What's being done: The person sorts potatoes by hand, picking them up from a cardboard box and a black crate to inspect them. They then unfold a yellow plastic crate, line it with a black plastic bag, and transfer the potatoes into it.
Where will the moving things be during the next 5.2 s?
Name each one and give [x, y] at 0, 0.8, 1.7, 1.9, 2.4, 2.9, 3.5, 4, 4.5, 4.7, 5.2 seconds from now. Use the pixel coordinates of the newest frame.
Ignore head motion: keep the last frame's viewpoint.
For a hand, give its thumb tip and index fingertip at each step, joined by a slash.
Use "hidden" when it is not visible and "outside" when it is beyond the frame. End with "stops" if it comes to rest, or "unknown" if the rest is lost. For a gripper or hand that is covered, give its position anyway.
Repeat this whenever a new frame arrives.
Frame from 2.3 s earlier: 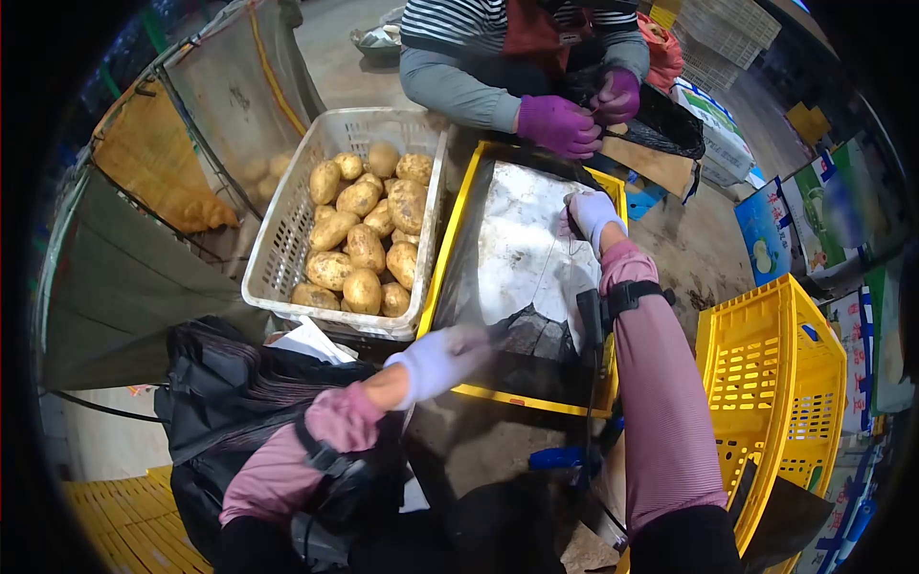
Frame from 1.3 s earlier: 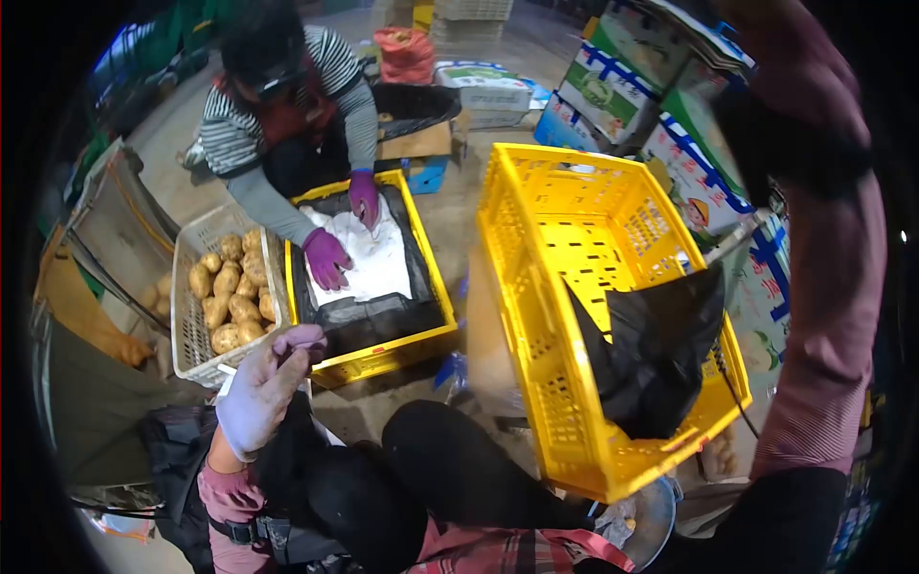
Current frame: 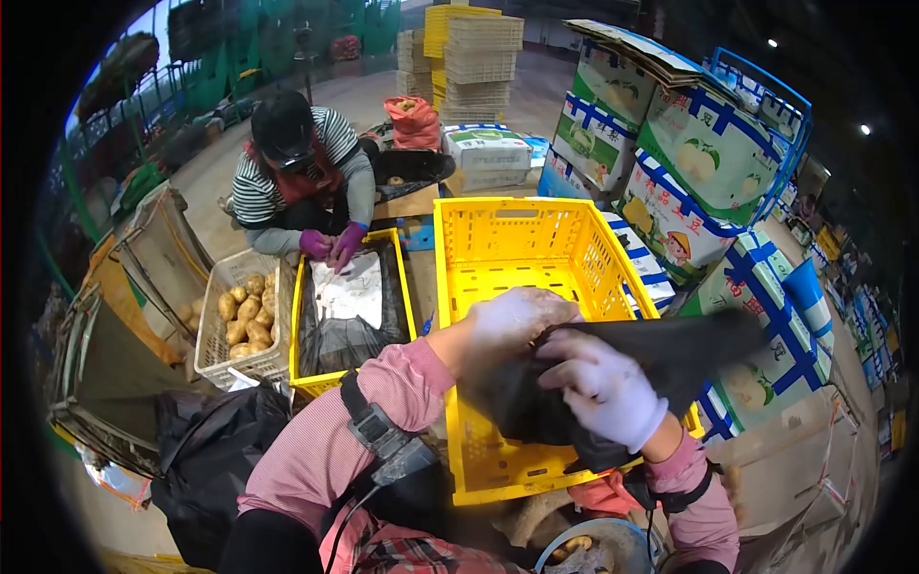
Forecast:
black plastic liner bag: [603, 380] [585, 381] [565, 327] [569, 292] [594, 321] [528, 286] [505, 266] [504, 265] [539, 295] [550, 310] [558, 346]
left hand: [568, 297]/[568, 322] [530, 335]/[537, 295] [406, 213]/[419, 220] [383, 195]/[388, 197] [408, 229]/[407, 224] [407, 234]/[405, 212] [418, 251]/[420, 249] [420, 271]/[423, 260] [493, 327]/[509, 311] [407, 344]/[409, 334] [450, 447]/[480, 414]
right hand: [575, 385]/[558, 378] [543, 330]/[551, 335] [663, 309]/[669, 298] [715, 270]/[715, 255] [683, 237]/[673, 230] [615, 219]/[611, 217] [592, 221]/[591, 219] [559, 262]/[542, 242] [649, 317]/[644, 307] [684, 316]/[677, 306] [675, 432]/[658, 400]

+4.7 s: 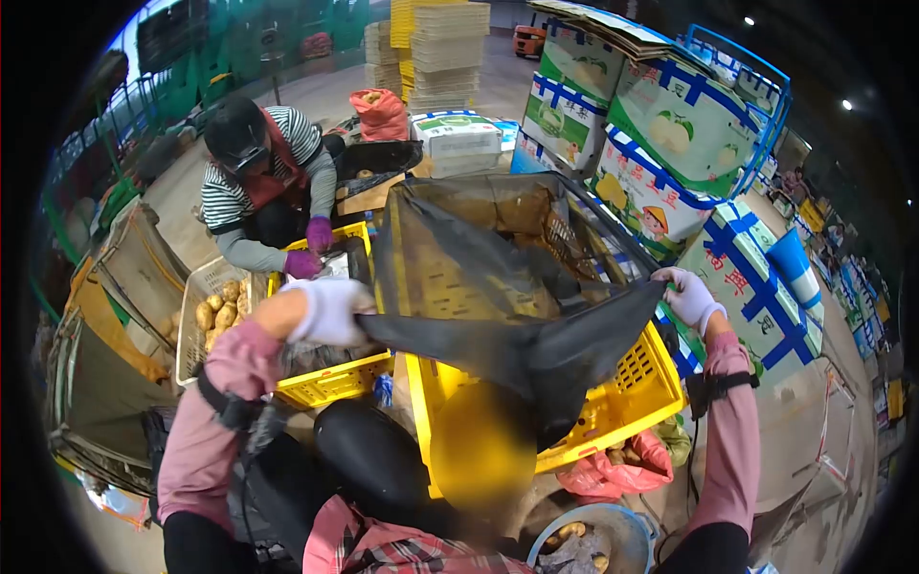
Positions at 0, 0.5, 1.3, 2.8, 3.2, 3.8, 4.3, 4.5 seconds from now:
yellow plastic crate: [524, 316] [524, 316] [524, 316] [483, 304] [501, 294] [502, 305] [429, 287] [351, 252]
black plastic liner bag: [517, 294] [527, 346] [529, 351] [481, 299] [498, 288] [494, 302] [426, 287] [352, 250]
left hand: [361, 341]/[365, 330] [407, 447]/[433, 412] [376, 429]/[380, 423] [379, 186]/[390, 198] [384, 213]/[384, 224] [449, 403]/[401, 355] [343, 358]/[321, 311] [259, 302]/[251, 264]
right hand: [661, 293]/[653, 283] [654, 419]/[633, 386] [718, 355]/[714, 346] [550, 177]/[549, 178] [551, 181]/[545, 196] [667, 381]/[665, 358] [636, 334]/[622, 310] [542, 275]/[532, 259]

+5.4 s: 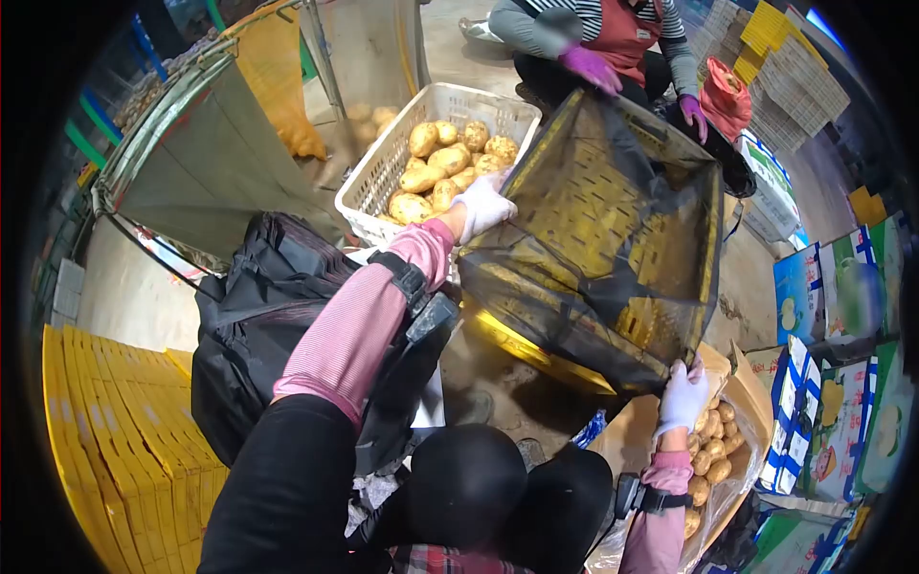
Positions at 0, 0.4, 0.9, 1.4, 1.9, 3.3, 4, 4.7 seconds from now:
left hand: [512, 213]/[524, 178] [498, 199]/[508, 202] [449, 223]/[452, 228] [490, 276]/[464, 219] [593, 401]/[583, 310] [725, 539]/[716, 528] [731, 536]/[737, 507] [706, 553]/[713, 526]
right hand: [675, 366]/[689, 350] [685, 360]/[677, 364] [682, 363]/[680, 362] [684, 412]/[697, 392] [611, 557]/[633, 546] [696, 572]/[736, 540] [727, 555]/[730, 526] [723, 556]/[721, 539]

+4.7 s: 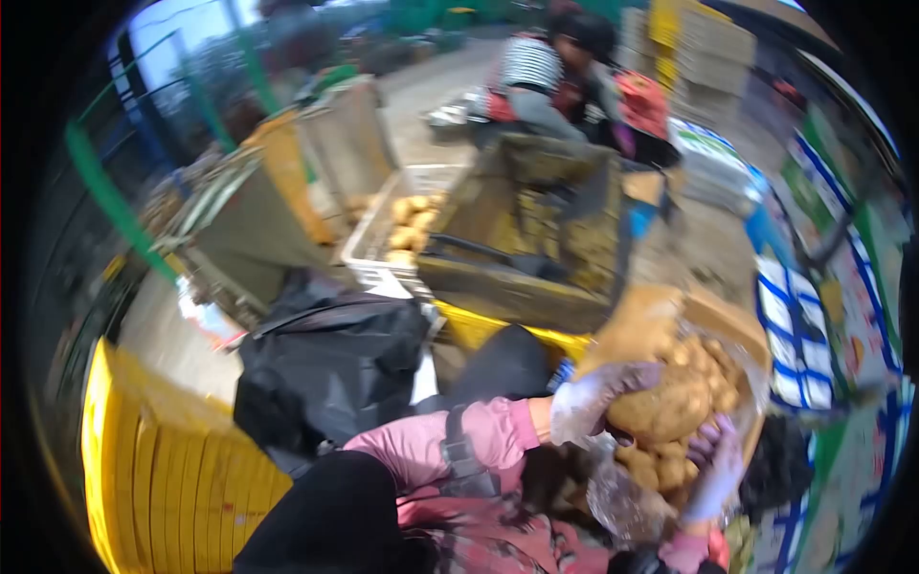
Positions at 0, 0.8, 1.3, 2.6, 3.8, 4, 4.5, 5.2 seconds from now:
large oblong potato: hidden [650, 394] [687, 393] [708, 405] [739, 481] hidden hidden hidden
left hand: [645, 373]/[661, 368] [666, 337]/[671, 338] [673, 405]/[682, 370] [697, 380]/[706, 399] [686, 418]/[686, 415] [676, 408]/[681, 401] [688, 375]/[690, 369] [686, 413]/[681, 409]
right hand: [729, 431]/[718, 417] [653, 416]/[669, 393] [683, 409]/[700, 381] [724, 417]/[735, 395] [748, 487]/[760, 477] unknown

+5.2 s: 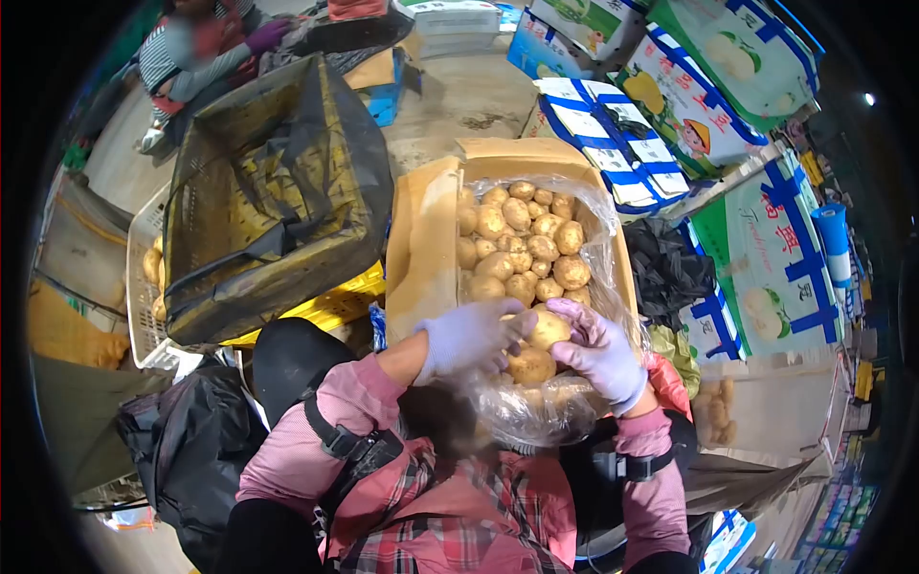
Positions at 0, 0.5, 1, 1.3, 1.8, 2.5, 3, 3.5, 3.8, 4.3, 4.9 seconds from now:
pale yellow potato: [544, 329] [556, 317] [764, 411] hidden hidden hidden hidden hidden hidden hidden hidden
oval brown potato: hidden hidden hidden hidden hidden [539, 319] [552, 312] [546, 314] [549, 305] [544, 293] [555, 295]
left hand: [532, 319]/[523, 304] [549, 324]/[546, 296] [523, 286]/[527, 276] [514, 276]/[514, 273] [470, 239]/[475, 227] [555, 352]/[531, 283] [544, 287]/[532, 293] [554, 300]/[538, 288] [550, 282]/[544, 281] [536, 278]/[536, 267] [555, 303]/[540, 263]
right hand: [556, 341]/[552, 304] [566, 328]/[554, 305] [748, 433]/[750, 414] [684, 549]/[688, 547] [506, 301]/[505, 270] [534, 364]/[538, 290] [539, 349]/[553, 288] [534, 347]/[552, 289] [537, 334]/[561, 277] [558, 297]/[558, 267] [545, 306]/[574, 263]

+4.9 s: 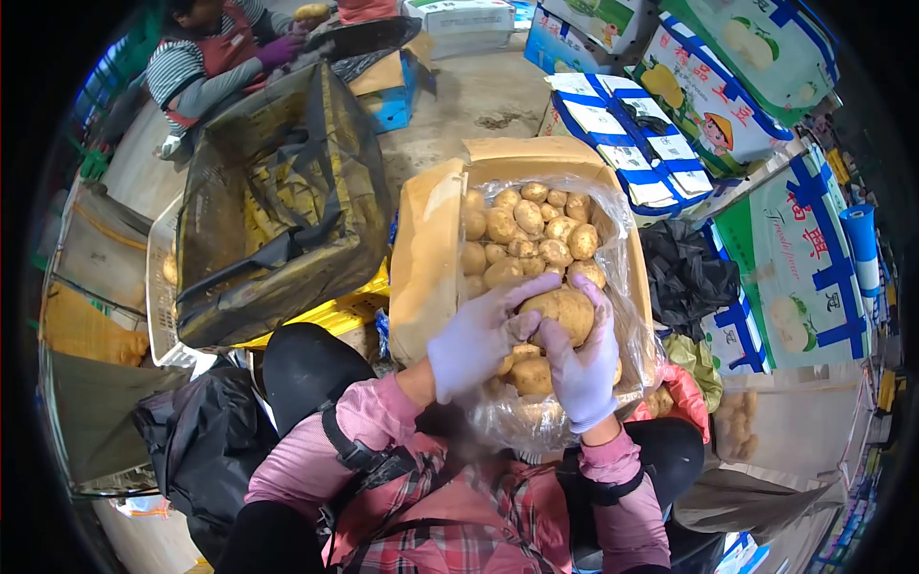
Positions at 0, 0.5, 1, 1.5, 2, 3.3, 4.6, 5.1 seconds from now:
oval brown potato: [557, 316] [545, 323] [549, 326] [546, 335] [544, 338] [524, 357] [319, 162] [319, 162]
oval yellow potato: hidden hidden hidden hidden hidden hidden [543, 358] [525, 339]
left hand: [553, 328]/[544, 280] [551, 366]/[554, 283] [538, 361]/[555, 290] [546, 373]/[548, 297] [532, 364]/[547, 303] [498, 302]/[544, 325] [523, 384]/[554, 323] [514, 332]/[515, 295]
right hand: [548, 327]/[581, 280] [576, 315]/[568, 286] [570, 305]/[552, 295] [587, 307]/[564, 296] [578, 313]/[553, 302] [570, 320]/[546, 314] [580, 341]/[568, 320] [538, 332]/[530, 310]

